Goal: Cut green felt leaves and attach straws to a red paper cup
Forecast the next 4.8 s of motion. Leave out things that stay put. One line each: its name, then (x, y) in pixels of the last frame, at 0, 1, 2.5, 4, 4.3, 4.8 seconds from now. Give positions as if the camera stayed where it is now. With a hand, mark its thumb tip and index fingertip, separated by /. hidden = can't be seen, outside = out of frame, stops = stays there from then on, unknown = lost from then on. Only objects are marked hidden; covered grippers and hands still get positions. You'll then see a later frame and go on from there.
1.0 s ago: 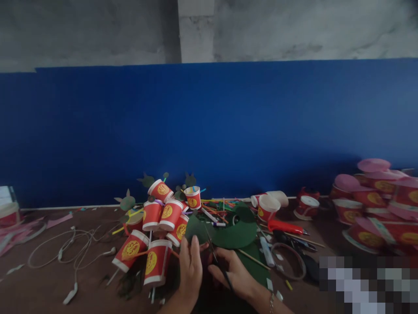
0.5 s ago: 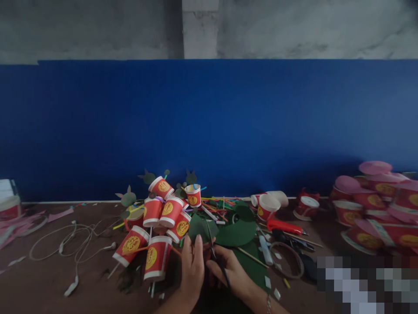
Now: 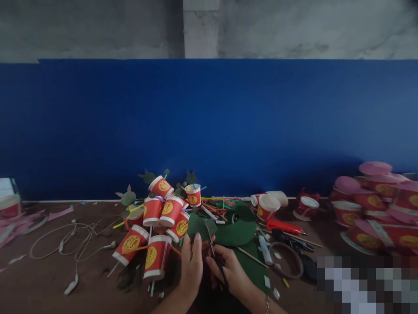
black-handled scissors: (214, 253) (218, 247) (222, 245) (219, 248) stops
right hand: (204, 260)/(205, 262) (211, 250)/(211, 254) (213, 246)/(214, 248) (208, 253)/(212, 256) stops

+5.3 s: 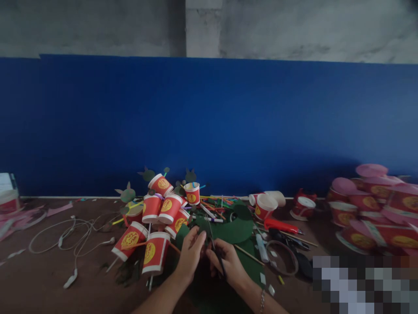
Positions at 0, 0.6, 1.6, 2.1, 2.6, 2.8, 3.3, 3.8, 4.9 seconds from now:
left hand: (207, 232)/(205, 236) (208, 232)/(205, 239) (205, 230)/(202, 241) (203, 229)/(198, 241) (203, 229)/(199, 240) (203, 229)/(198, 240) (205, 230)/(199, 242) (206, 231)/(202, 245) (207, 231)/(202, 245)

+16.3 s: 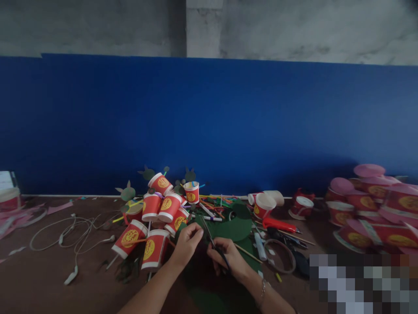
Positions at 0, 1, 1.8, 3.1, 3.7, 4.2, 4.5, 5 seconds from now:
black-handled scissors: (214, 245) (224, 233) (226, 234) (227, 233) (227, 233) (229, 230) (232, 228) (229, 231)
dark green felt piece: (202, 224) (205, 226) (203, 228) (192, 234) (194, 233) (207, 230) (211, 229) (212, 231)
left hand: (203, 230)/(200, 239) (205, 234)/(206, 237) (200, 245)/(203, 238) (184, 242)/(180, 242) (187, 244)/(184, 236) (200, 240)/(205, 237) (204, 234)/(206, 229) (211, 236)/(212, 233)
right hand: (205, 250)/(210, 254) (216, 235)/(218, 239) (218, 232)/(219, 237) (220, 231)/(221, 235) (219, 232)/(220, 236) (220, 232)/(220, 230) (220, 232)/(225, 227) (219, 236)/(222, 230)

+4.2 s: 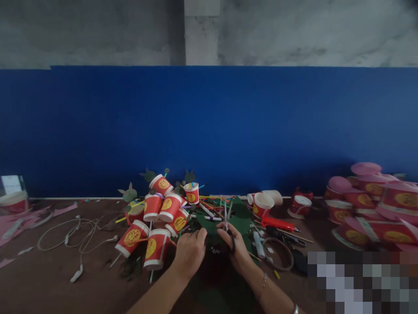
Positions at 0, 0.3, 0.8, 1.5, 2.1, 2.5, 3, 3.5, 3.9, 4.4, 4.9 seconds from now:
black-handled scissors: (227, 229) (231, 226) (228, 229) (217, 243) (217, 241) (217, 240) (218, 238) (218, 238) (218, 238) (218, 239) (216, 241)
dark green felt piece: (206, 229) (211, 227) (211, 229) (202, 221) (204, 223) (205, 223) (206, 224) (206, 224) (207, 225) (205, 225) (202, 227)
left hand: (200, 238)/(205, 236) (204, 233)/(205, 228) (211, 235)/(212, 232) (200, 225)/(198, 233) (204, 228)/(202, 240) (204, 228)/(202, 240) (206, 229)/(204, 239) (208, 230)/(207, 238) stops
right hand: (219, 230)/(219, 229) (219, 230)/(224, 225) (218, 234)/(222, 228) (209, 247)/(210, 246) (207, 247)/(211, 248) (207, 245)/(212, 248) (207, 244)/(212, 247) (209, 244)/(213, 246) (208, 243)/(213, 246) (208, 244)/(213, 248) (206, 247)/(211, 249)

